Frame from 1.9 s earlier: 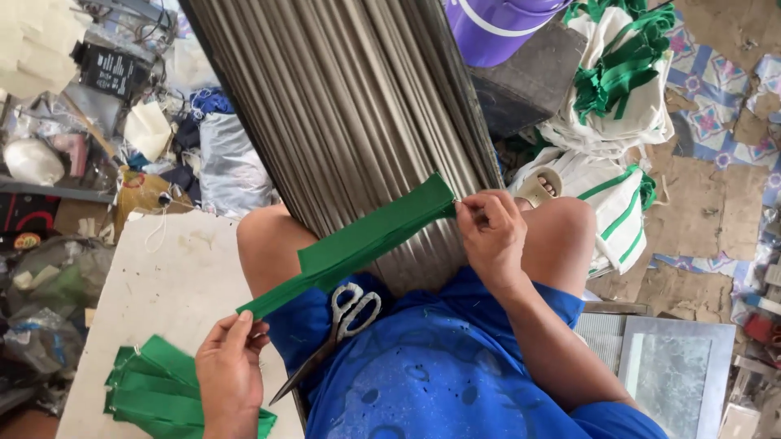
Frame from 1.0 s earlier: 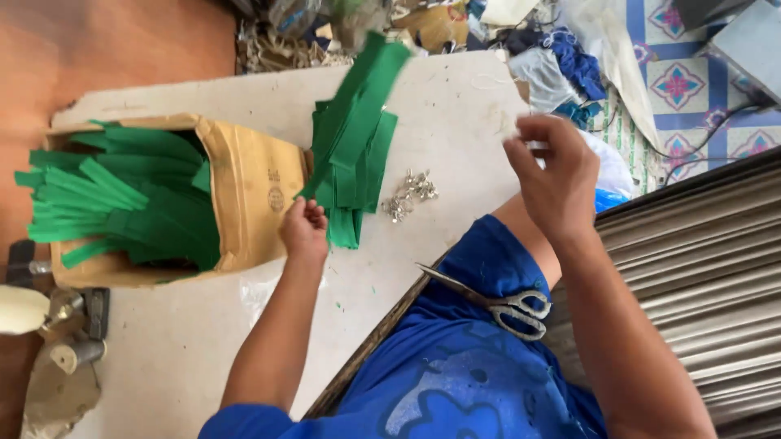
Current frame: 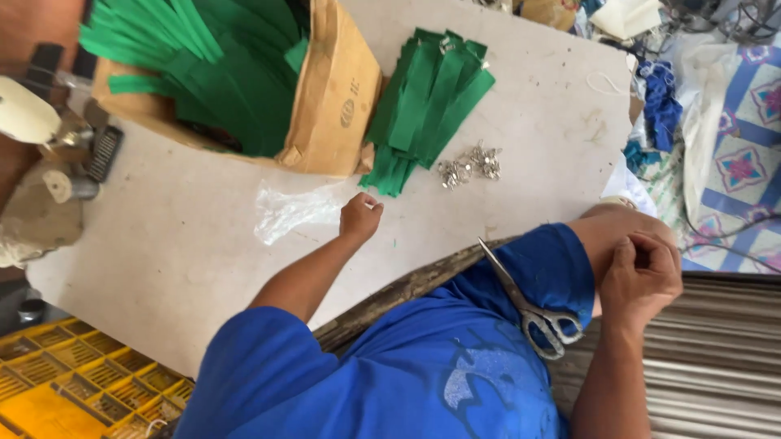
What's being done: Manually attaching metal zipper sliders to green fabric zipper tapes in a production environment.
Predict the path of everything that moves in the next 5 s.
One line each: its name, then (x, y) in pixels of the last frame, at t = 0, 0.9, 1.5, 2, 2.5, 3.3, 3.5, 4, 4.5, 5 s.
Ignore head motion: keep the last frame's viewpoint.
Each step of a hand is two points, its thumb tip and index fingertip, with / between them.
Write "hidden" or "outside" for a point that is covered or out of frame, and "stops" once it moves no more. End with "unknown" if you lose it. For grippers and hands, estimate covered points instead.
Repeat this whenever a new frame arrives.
green fabric zipper tape: hidden (233, 70) (226, 83) (371, 105) (376, 160) (389, 153) (377, 151) (381, 324) (334, 398) (325, 363)
small metal zipper slider: hidden hidden hidden hidden hidden hidden (449, 170) (401, 299) outside outside
right hand: (631, 243)/(630, 239) (590, 251)/(592, 247) (580, 254)/(578, 250) (579, 264)/(581, 262) (583, 256)/(585, 254) (442, 301)/(452, 291) (438, 311)/(449, 296) outside outside outside

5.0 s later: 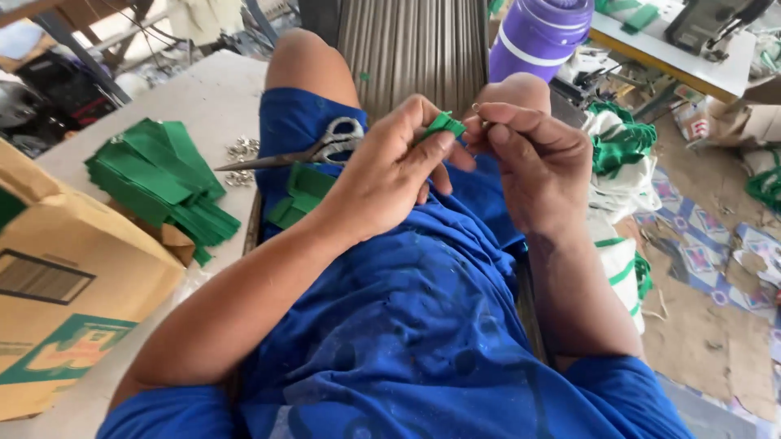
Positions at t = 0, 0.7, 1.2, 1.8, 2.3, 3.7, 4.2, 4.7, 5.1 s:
green fabric zipper tape: (320, 189) (334, 195) (381, 211) (404, 194) (422, 180) hidden hidden (369, 187) (319, 168)
small metal zipper slider: (475, 110) (466, 138) (458, 173) (461, 151) (457, 150) hidden hidden hidden (450, 157)
left hand: (453, 134)/(456, 137) (461, 153)/(466, 159) (413, 174)/(416, 180) (439, 152)/(435, 169) (448, 155)/(456, 137) unknown
right hand: (492, 127)/(489, 110) (460, 157)/(480, 143) (445, 184)/(448, 166) (464, 158)/(458, 148) (465, 156)/(459, 142) (443, 148)/(442, 134) unknown

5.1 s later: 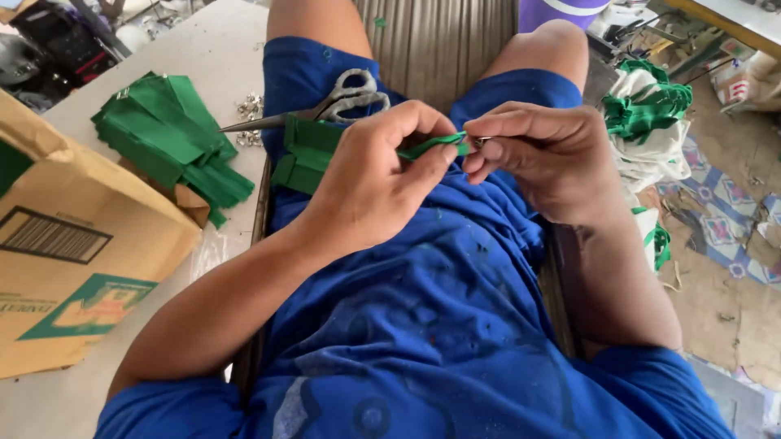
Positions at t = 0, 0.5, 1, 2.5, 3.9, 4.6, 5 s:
green fabric zipper tape: (327, 156) (375, 169) (367, 162) (371, 166) (354, 164) (345, 161) (341, 161)
small metal zipper slider: (478, 141) (521, 150) (537, 130) (530, 112) (506, 117) (504, 121) (495, 132)
left hand: (454, 147)/(456, 144) (514, 171)/(510, 171) (510, 149)/(504, 147) (525, 112)/(524, 109) (508, 127)/(508, 127) (497, 126)/(497, 115) (489, 150)/(492, 95)
right hand: (483, 152)/(468, 129) (532, 157)/(521, 141) (540, 137)/(555, 130) (531, 120)/(545, 118) (508, 122)/(518, 116) (513, 117)/(508, 117) (501, 130)/(504, 124)

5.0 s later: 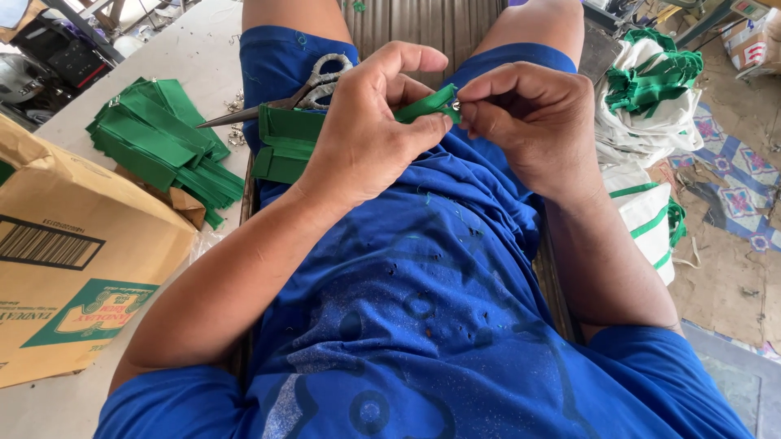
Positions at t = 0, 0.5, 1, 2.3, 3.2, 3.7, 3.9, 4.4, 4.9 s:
small metal zipper slider: (455, 106) (451, 109) (453, 112) (451, 110) (452, 114) (445, 116) stops
left hand: (449, 124)/(447, 67) (448, 120)/(431, 49) (450, 125)/(432, 67) (451, 123)/(441, 91) (450, 126)/(439, 80) (427, 125)/(433, 80) (426, 124)/(432, 78) (424, 126)/(427, 71) (424, 126)/(428, 69)
right hand: (461, 103)/(463, 97) (458, 108)/(463, 103) (459, 103)/(464, 105) (456, 92)/(461, 105) (449, 120)/(455, 107) (448, 118)/(447, 113) stops

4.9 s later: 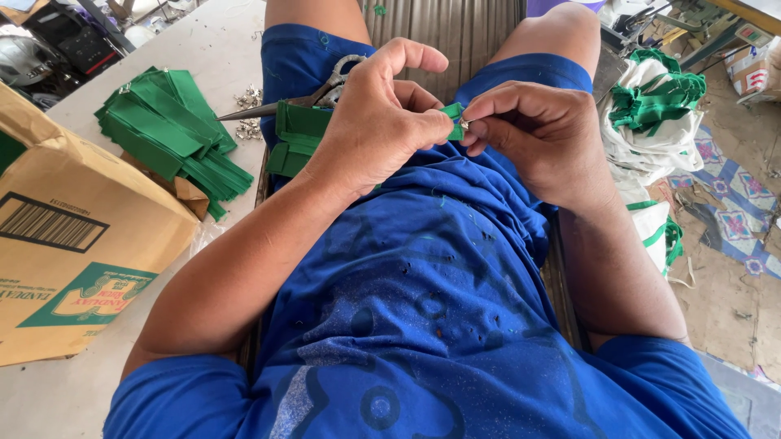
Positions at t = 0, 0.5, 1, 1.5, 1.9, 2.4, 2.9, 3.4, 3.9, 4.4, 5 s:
small metal zipper slider: (465, 124) (463, 128) (460, 139) (457, 143) (459, 146) (460, 145) (459, 144) (454, 147) (468, 112) (472, 80) (470, 87)
left hand: (442, 128)/(448, 72) (445, 131)/(449, 73) (441, 138)/(451, 78) (442, 144)/(454, 84) (443, 145)/(452, 87) (445, 147)/(454, 89) (445, 147)/(454, 89) (446, 148)/(455, 91) (457, 116)/(450, 70) (462, 90)/(454, 80) (458, 92)/(456, 93)
right hand: (470, 122)/(466, 118) (468, 130)/(466, 121) (472, 130)/(460, 136) (466, 136)/(458, 142) (469, 138)/(461, 144) (468, 138)/(460, 142) (468, 138)/(461, 140) (463, 140)/(455, 144) (464, 140)/(475, 80) (473, 91)/(479, 77) (471, 92)/(478, 86)

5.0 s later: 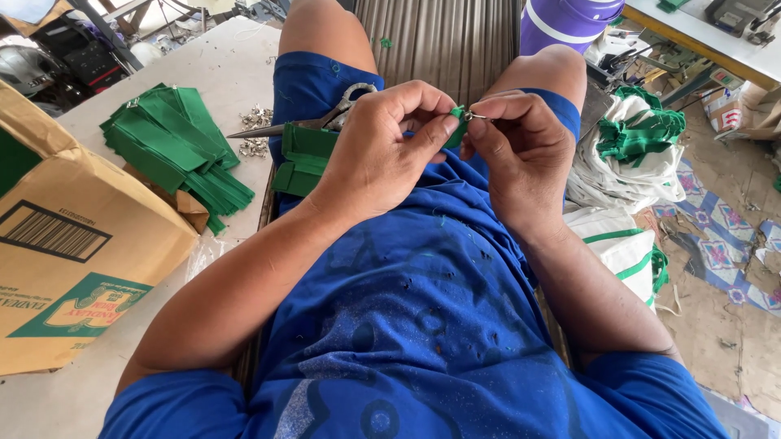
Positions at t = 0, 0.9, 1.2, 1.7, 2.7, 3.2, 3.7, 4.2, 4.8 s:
small metal zipper slider: (471, 116) (460, 127) (452, 133) (447, 137) (451, 141) (449, 140) (458, 133) (454, 136) (450, 137)
left hand: (461, 120)/(458, 121) (447, 127)/(443, 138) (435, 139)/(429, 150) (434, 138)/(433, 141) (441, 138)/(444, 141) (444, 140)/(446, 144) (449, 145)/(456, 132) (445, 139)/(444, 94) (447, 132)/(467, 108)
right hand: (472, 121)/(478, 115) (464, 134)/(470, 130) (455, 142)/(462, 135) (449, 138)/(453, 144) (456, 141)/(461, 150) (453, 144)/(457, 149) (458, 133)/(464, 131) (452, 140)/(459, 135) (459, 140)/(462, 140)

